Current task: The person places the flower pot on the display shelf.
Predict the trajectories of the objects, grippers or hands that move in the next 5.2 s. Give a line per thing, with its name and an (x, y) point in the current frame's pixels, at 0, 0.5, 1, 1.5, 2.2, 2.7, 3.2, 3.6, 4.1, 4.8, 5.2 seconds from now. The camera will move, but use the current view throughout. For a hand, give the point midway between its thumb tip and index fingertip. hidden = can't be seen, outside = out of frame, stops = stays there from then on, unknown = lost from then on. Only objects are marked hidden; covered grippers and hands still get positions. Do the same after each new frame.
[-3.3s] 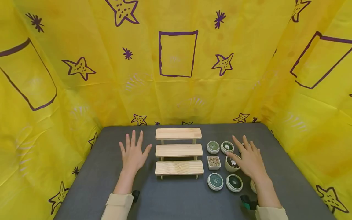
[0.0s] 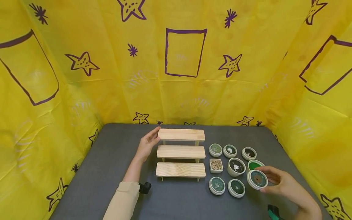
small round white pot with teal top and brown center: (257, 180) (224, 164) (190, 149) (176, 131) (165, 129) stops
right hand: (258, 181) (223, 166) (189, 150) (174, 132) (163, 129) (163, 130) (163, 130) (166, 129) (185, 127) (208, 132) (222, 136)

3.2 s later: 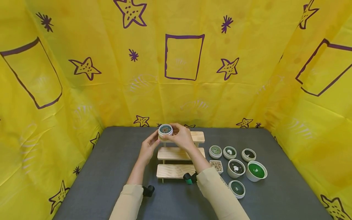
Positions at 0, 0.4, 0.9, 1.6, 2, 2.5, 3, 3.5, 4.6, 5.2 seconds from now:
right hand: (163, 131) (166, 131) (185, 129) (208, 133) (221, 137) (231, 149) (238, 171) (242, 181) (239, 187) (238, 189)

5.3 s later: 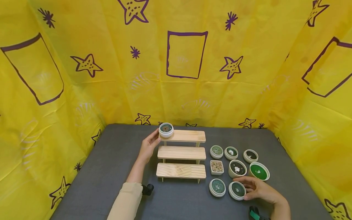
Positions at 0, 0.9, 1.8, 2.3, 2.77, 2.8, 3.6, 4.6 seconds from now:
small round white pot with dark green top: (238, 191) (239, 190) (235, 175) (224, 166) (216, 156) (215, 155) (201, 146) (187, 131)
right hand: (238, 190) (241, 190) (237, 175) (225, 166) (216, 157) (216, 157) (202, 146) (186, 132)

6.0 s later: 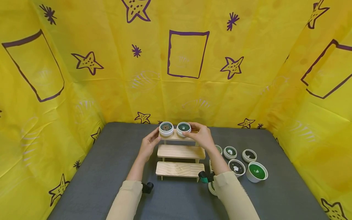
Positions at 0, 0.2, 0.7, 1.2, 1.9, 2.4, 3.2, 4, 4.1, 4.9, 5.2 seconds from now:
right hand: (183, 128) (184, 128) (189, 129) (200, 130) (210, 137) (213, 149) (214, 175) (214, 186) stops

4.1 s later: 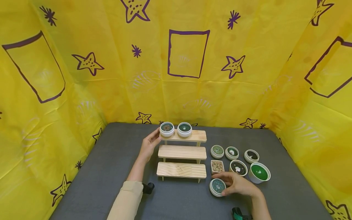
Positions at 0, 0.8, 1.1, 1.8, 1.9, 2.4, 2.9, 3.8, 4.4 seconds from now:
small round white pot with blue-green top: (217, 187) (218, 187) (218, 186) (218, 185) (219, 184) (219, 173) (219, 160) (213, 142) (207, 132)
right hand: (216, 187) (216, 188) (216, 188) (217, 185) (218, 184) (218, 173) (218, 160) (212, 141) (206, 131)

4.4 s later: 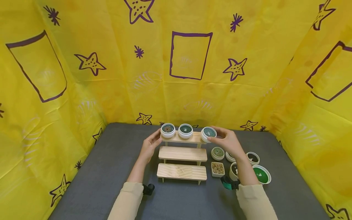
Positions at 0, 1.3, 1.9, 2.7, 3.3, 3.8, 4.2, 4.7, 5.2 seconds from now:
small round white pot with blue-green top: (208, 134) (202, 131) stops
right hand: (207, 133) (201, 129) (200, 129) (208, 129) (225, 131) (244, 138) (256, 145) (262, 156) (262, 164)

